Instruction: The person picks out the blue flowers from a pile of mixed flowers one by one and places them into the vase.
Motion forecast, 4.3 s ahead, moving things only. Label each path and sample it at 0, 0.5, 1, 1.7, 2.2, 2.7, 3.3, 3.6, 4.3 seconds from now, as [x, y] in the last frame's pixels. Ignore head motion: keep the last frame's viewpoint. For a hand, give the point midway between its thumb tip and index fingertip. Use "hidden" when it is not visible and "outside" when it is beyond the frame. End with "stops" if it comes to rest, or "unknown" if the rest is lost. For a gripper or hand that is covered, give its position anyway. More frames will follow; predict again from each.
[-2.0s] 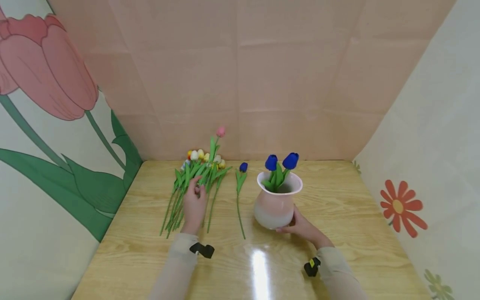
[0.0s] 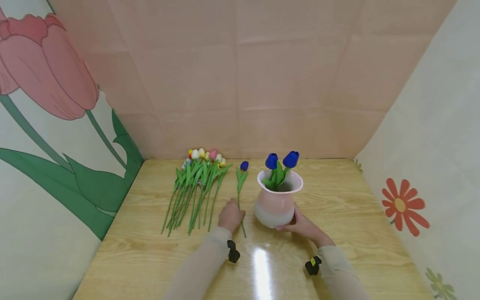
blue tulip: [239, 189] [239, 187] [229, 169] [239, 139] [248, 147] [252, 147] [255, 149] [258, 150] [266, 160]
left hand: [251, 208] [245, 203] [241, 186] [242, 170] [249, 178] [251, 178] [254, 178] [256, 179] [260, 181]
right hand: [294, 212] [294, 213] [294, 213] [294, 213] [295, 213] [335, 189] [295, 169] [279, 160] [274, 160]

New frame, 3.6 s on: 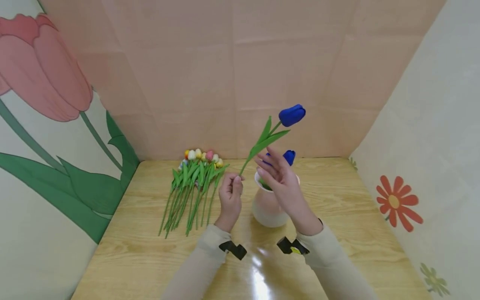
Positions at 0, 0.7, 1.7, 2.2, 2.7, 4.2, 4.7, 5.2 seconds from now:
blue tulip: [255, 150] [264, 160] [359, 178] [311, 169] [300, 175] [287, 183] stops
left hand: [253, 179] [257, 181] [252, 180] [252, 180] [254, 181] [254, 184] [248, 186] [244, 187]
right hand: [276, 159] [271, 160] [361, 171] [328, 160] [323, 164] [295, 208] [291, 211] [291, 211]

